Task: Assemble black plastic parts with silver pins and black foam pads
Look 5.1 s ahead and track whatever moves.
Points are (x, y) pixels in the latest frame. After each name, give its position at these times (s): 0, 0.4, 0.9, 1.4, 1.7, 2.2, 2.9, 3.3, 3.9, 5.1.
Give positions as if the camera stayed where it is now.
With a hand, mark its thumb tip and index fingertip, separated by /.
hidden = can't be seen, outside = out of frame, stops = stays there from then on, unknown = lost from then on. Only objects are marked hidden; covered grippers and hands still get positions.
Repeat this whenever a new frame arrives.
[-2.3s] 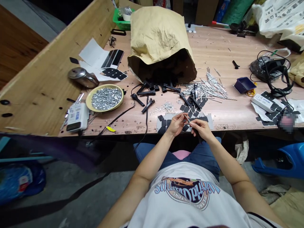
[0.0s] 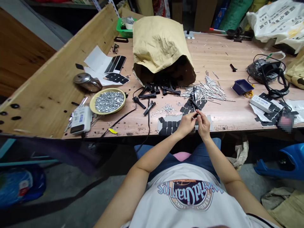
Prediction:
black plastic part: (195, 115) (189, 113) (178, 113) (186, 118) (188, 118) (190, 116) (190, 119) (188, 120) (189, 119) (184, 117)
left hand: (197, 117)/(198, 114) (183, 110)/(181, 110) (173, 111)/(172, 112) (181, 116)/(180, 115) (184, 116)/(182, 115) (186, 118)/(186, 115) (185, 119)/(185, 116) (184, 117)/(182, 117) (184, 117)/(182, 116) (179, 116)/(182, 110)
right hand: (197, 115)/(194, 109) (199, 109)/(198, 105) (199, 117)/(198, 119) (190, 118)/(189, 120) (191, 117)/(192, 106) (198, 109)/(195, 104) (193, 117)/(192, 119) (195, 121)/(194, 123) (196, 121)/(195, 124) (186, 121)/(188, 127)

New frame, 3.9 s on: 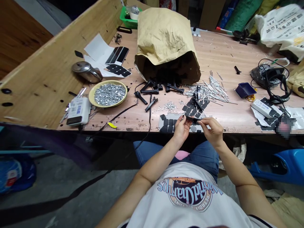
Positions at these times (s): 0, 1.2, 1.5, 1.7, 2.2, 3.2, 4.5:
silver pin: (198, 120) hidden hidden hidden (195, 119) hidden (189, 119)
left hand: (185, 116)/(184, 116) (181, 115)/(184, 110) (182, 115)/(185, 111) (184, 115)/(185, 113) (193, 116)/(191, 115) (173, 94)/(176, 95) (187, 115)/(181, 106)
right hand: (199, 122)/(198, 125) (189, 121)/(190, 127) (189, 122)/(189, 125) (189, 120)/(190, 113) (195, 122)/(192, 114) (202, 120)/(199, 120) (192, 125)/(188, 124)

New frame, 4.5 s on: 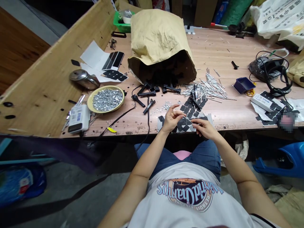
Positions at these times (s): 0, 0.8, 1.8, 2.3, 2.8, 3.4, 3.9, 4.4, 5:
black plastic part: (196, 104) (196, 104) (196, 104) (196, 104) (197, 104) hidden hidden (201, 133) hidden
silver pin: (188, 118) (198, 125) (192, 129) hidden hidden hidden hidden hidden hidden
silver pin: hidden hidden hidden hidden hidden (197, 107) (186, 111) (189, 118) (190, 121)
left hand: (185, 115)/(179, 106) (185, 116)/(179, 105) (173, 111)/(174, 110) (175, 111)/(174, 110) (166, 105)/(167, 105) (183, 103)/(183, 104) (186, 107)/(180, 106) (187, 116)/(183, 105) (188, 120)/(187, 106)
right hand: (191, 124)/(187, 123) (199, 127)/(196, 124) (196, 133)/(193, 129) (229, 135)/(230, 134) (201, 109)/(199, 113) (198, 110)/(195, 108) (188, 114)/(189, 121) (188, 121)/(188, 125) (190, 124)/(190, 126)

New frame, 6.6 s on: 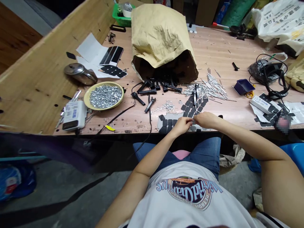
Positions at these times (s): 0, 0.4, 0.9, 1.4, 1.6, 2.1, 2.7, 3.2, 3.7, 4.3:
silver pin: (194, 117) (194, 116) (192, 119) (193, 124) (193, 124) hidden hidden (204, 130) hidden hidden
left hand: (192, 124)/(195, 122) (189, 116)/(187, 108) (189, 119)/(185, 108) (190, 124)/(190, 111) (191, 123)/(189, 109) (185, 115)/(184, 112) (183, 114)/(182, 113) (182, 113)/(181, 113) (185, 115)/(184, 114) (171, 110)/(172, 110)
right hand: (196, 122)/(196, 122) (197, 118)/(194, 120) (196, 123)/(192, 124) (195, 127)/(194, 130) (195, 127)/(193, 130) (208, 127)/(205, 129) (202, 127)/(200, 129) (207, 134)/(204, 135) (224, 134)/(225, 141) (193, 104)/(186, 105)

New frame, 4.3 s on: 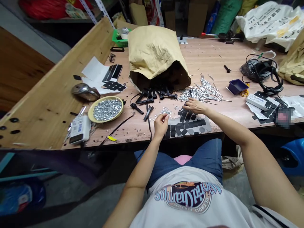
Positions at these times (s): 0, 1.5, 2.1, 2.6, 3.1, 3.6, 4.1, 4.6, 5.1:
black plastic part: (190, 103) hidden (196, 135) (198, 137) (197, 137) (197, 137) hidden hidden hidden
silver pin: hidden (182, 117) (185, 124) (185, 126) (185, 125) (185, 125) hidden hidden hidden
left hand: (168, 116)/(169, 115) (180, 115)/(175, 107) (183, 123)/(180, 109) (183, 125)/(183, 111) (184, 124)/(181, 107) (184, 124)/(179, 105) (174, 118)/(172, 112) (165, 119)/(165, 115) (164, 118)/(165, 116)
right hand: (189, 108)/(182, 109) (182, 119)/(183, 123) (185, 126)/(184, 128) (185, 129)/(187, 132) (186, 127)/(186, 130) (186, 127)/(186, 130) (205, 123)/(204, 125) (194, 130)/(192, 132) (184, 132)/(184, 134)

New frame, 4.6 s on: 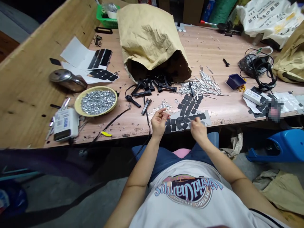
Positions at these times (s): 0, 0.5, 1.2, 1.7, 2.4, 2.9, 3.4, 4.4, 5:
silver pin: hidden hidden hidden hidden hidden hidden hidden (182, 107) (186, 113)
left hand: (166, 112)/(166, 109) (165, 112)/(165, 110) (181, 116)/(180, 118) (189, 124)/(188, 124) (197, 130)/(197, 133) (181, 116)/(181, 115) (168, 109)/(168, 109) (180, 103)/(174, 102) (184, 111)/(178, 100)
right hand: (194, 124)/(191, 126) (184, 126)/(183, 128) (187, 123)/(185, 122) (188, 125)/(186, 130) (198, 135)/(193, 138) (226, 128)/(225, 131) (192, 97)/(189, 101) (185, 109)/(183, 112) (186, 115)/(188, 119)

